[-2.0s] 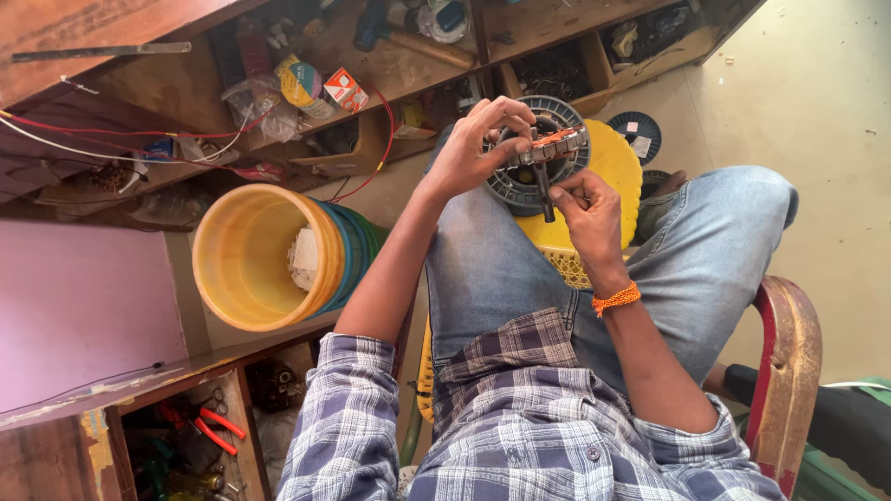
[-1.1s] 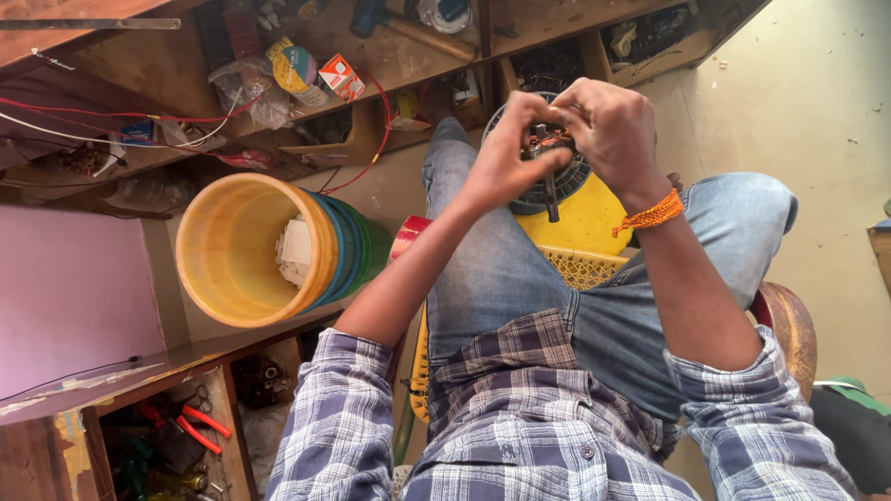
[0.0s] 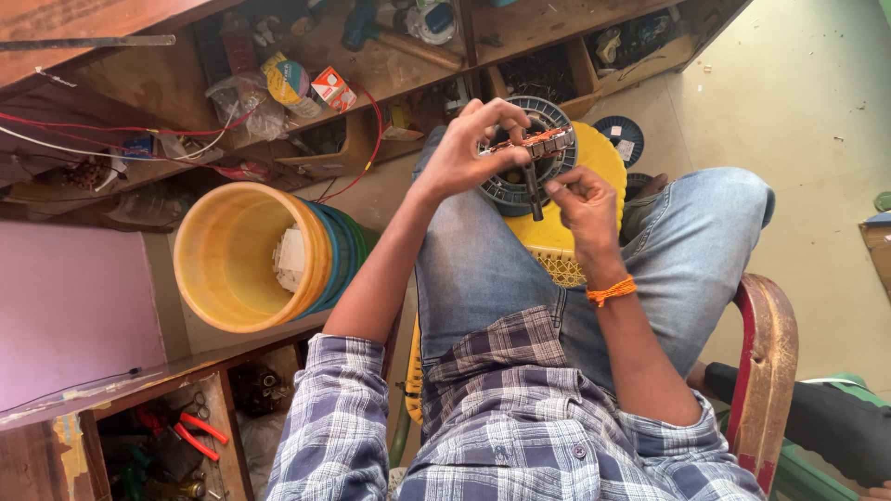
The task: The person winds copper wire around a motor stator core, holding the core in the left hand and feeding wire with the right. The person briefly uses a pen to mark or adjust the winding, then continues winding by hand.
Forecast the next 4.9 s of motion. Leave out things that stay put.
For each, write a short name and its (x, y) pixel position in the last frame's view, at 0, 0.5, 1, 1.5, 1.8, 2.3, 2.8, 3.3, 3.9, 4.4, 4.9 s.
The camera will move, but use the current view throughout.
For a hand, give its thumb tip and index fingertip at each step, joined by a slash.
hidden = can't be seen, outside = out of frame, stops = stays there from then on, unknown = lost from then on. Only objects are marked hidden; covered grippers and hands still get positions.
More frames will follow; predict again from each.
thin copper wire: (548, 181) (554, 128) (526, 118) (534, 160) (535, 169) (579, 149) (542, 115) (532, 147) (588, 162) (565, 109) (539, 111)
left hand: (527, 158)/(524, 126) (547, 156)/(530, 137) (532, 131)/(497, 74) (529, 139)/(527, 69) (525, 142)/(522, 97) (548, 161)/(531, 138) (553, 147)/(523, 103) (525, 140)/(521, 85) (549, 165)/(542, 130) (555, 159)/(539, 138) (541, 127)/(518, 76)
right hand: (549, 187)/(555, 189) (562, 126)/(563, 122) (529, 114)/(534, 108) (536, 161)/(547, 160) (539, 173)/(545, 177) (584, 153)/(590, 149) (546, 113)/(547, 106) (537, 147)/(546, 147) (595, 162)/(596, 163) (570, 102)/(572, 99) (544, 105)/(546, 103)

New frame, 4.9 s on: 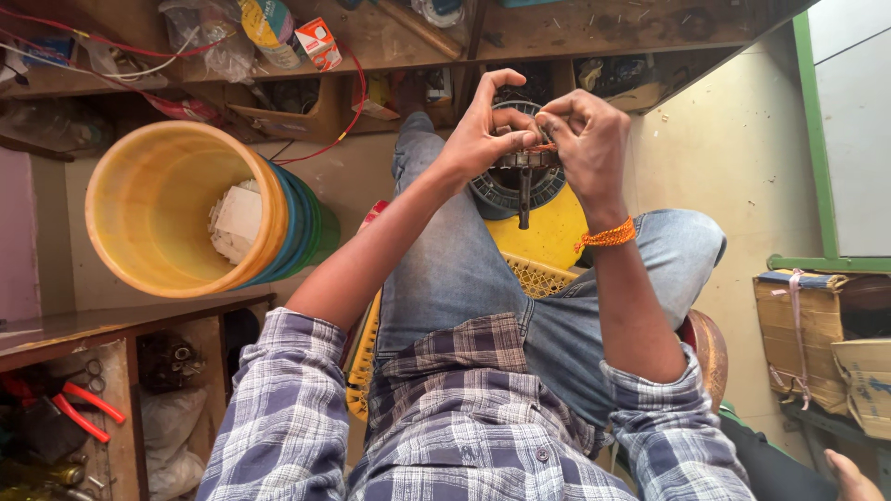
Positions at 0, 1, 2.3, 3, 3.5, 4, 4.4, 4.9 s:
thin copper wire: (539, 121) (513, 182) (553, 112) (572, 154) (562, 117) (551, 112) (529, 122) (524, 177)
left hand: (535, 137)/(521, 81) (509, 145)/(521, 84) (549, 167)/(541, 141) (547, 172)/(540, 145) (542, 173)/(538, 145) (544, 175)/(538, 146) (531, 140)/(516, 76) (509, 154)/(534, 79)
right hand: (545, 116)/(548, 115) (515, 187)/(518, 196) (556, 104)/(558, 103) (579, 152)/(583, 151) (568, 99)/(567, 100) (556, 102)/(565, 105) (538, 115)/(540, 115) (526, 180)/(531, 185)

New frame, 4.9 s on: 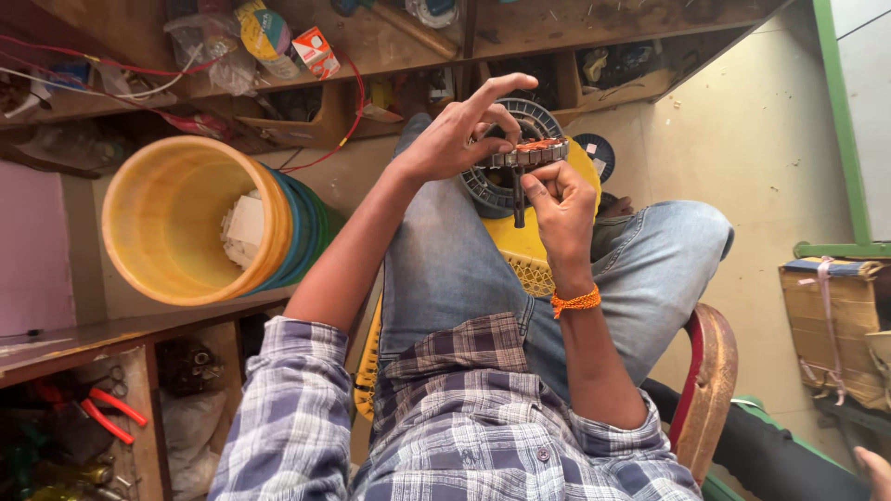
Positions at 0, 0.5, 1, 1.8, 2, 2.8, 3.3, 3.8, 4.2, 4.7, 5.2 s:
thin copper wire: (522, 174) (565, 172) (548, 129) (549, 137) (549, 133) (562, 140) (536, 124) (525, 161) (526, 189) (563, 151) (530, 127)
left hand: (505, 152)/(525, 75) (536, 171)/(537, 130) (541, 166)/(537, 142) (538, 168)/(535, 142) (539, 167)/(536, 144) (532, 174)/(533, 143) (535, 176)/(527, 143) (510, 152)/(506, 105) (519, 154)/(509, 123) (534, 172)/(525, 144) (539, 145)/(518, 86)
right hand: (524, 177)/(530, 181) (566, 176)/(572, 176) (554, 123)/(558, 117) (556, 128)/(564, 128) (554, 124)/(561, 123) (569, 136)/(577, 134) (540, 119)/(546, 116) (530, 161)/(540, 158) (527, 193)/(533, 199) (567, 151)/(574, 152) (532, 122)/(546, 119)

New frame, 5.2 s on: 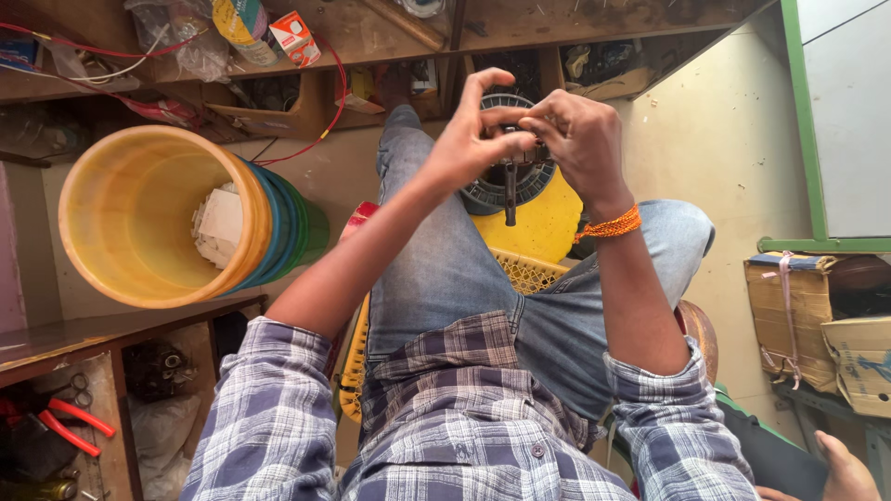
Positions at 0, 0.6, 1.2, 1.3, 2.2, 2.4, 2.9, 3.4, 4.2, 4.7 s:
thin copper wire: (521, 124) (515, 129) (527, 192) (544, 187) (543, 124) (542, 109) (516, 110) (517, 166) (568, 147) (536, 114)
left hand: (530, 143)/(509, 82) (521, 134)/(490, 42) (517, 173)/(533, 114) (521, 172)/(537, 127) (529, 174)/(532, 139) (530, 173)/(537, 128) (527, 137)/(484, 52) (509, 145)/(518, 54) (521, 169)/(534, 100) (529, 173)/(530, 88)
right hand: (523, 119)/(536, 116) (519, 127)/(536, 125) (526, 196)/(531, 207) (543, 193)/(547, 196) (547, 116)/(552, 116) (545, 97)/(552, 100) (521, 104)/(528, 99) (521, 167)/(529, 162) (574, 149)/(580, 142) (537, 109)/(545, 104)

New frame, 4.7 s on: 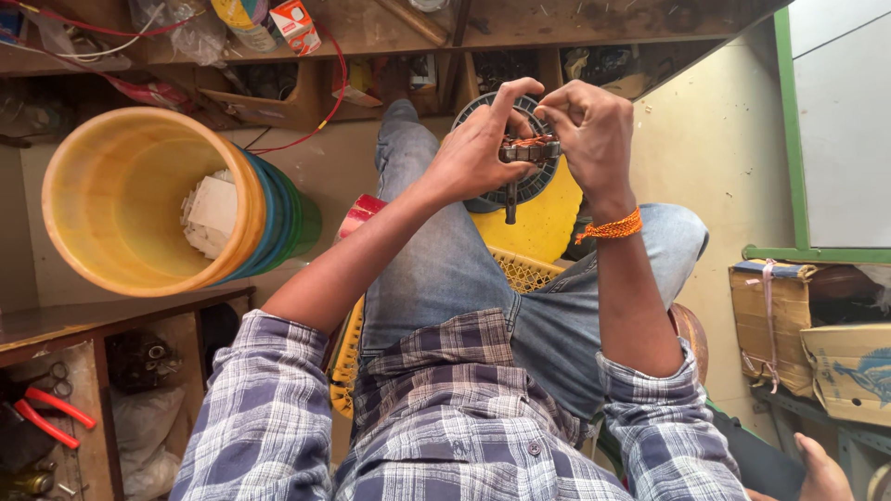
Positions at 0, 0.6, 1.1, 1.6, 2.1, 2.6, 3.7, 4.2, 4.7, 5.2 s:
thin copper wire: (539, 114) (573, 197) (563, 136) (547, 112) (558, 106) (525, 105) (574, 157) (540, 113) (515, 167) (562, 182)
left hand: (529, 172)/(535, 87) (525, 177)/(534, 138) (524, 168)/(521, 137) (528, 168)/(526, 137) (527, 170)/(527, 136) (520, 131)/(495, 57) (526, 168)/(523, 139) (536, 150)/(522, 101) (506, 137)/(517, 82) (525, 172)/(531, 132)
right hand: (540, 109)/(548, 104) (579, 199)/(585, 198) (572, 131)/(583, 136) (552, 101)/(560, 105) (562, 97)/(571, 100) (528, 96)/(539, 97) (581, 157)/(585, 164) (543, 106)/(547, 109) (519, 172)/(525, 173) (562, 181)/(568, 186)

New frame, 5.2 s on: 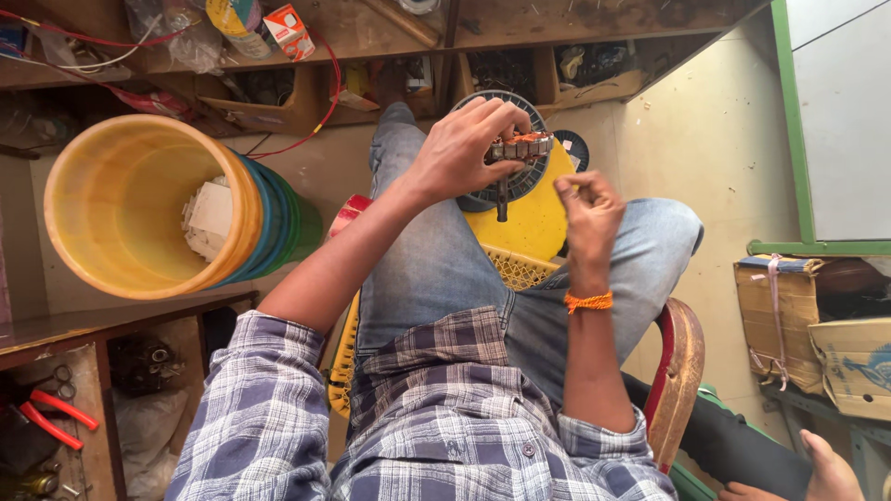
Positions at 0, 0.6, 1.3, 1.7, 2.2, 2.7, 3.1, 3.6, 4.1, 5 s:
thin copper wire: (555, 178) (534, 114) (503, 164) (504, 184) (562, 140) (533, 110) (508, 112) (505, 174) (568, 166) (516, 126)
left hand: (516, 169)/(520, 129) (523, 161)/(523, 123) (494, 140)/(518, 68) (497, 138)/(509, 106) (518, 162)/(511, 136) (524, 167)/(518, 135) (513, 128)/(490, 61) (499, 137)/(517, 60) (524, 161)/(519, 130) (512, 127)/(497, 78)
right hand: (556, 178)/(561, 182) (541, 107)/(541, 109) (504, 167)/(510, 169) (506, 191)/(511, 193) (567, 139)/(574, 142) (535, 101)/(541, 107) (515, 105)/(518, 104) (507, 178)/(513, 183) (572, 164)/(579, 171) (522, 120)/(528, 122)

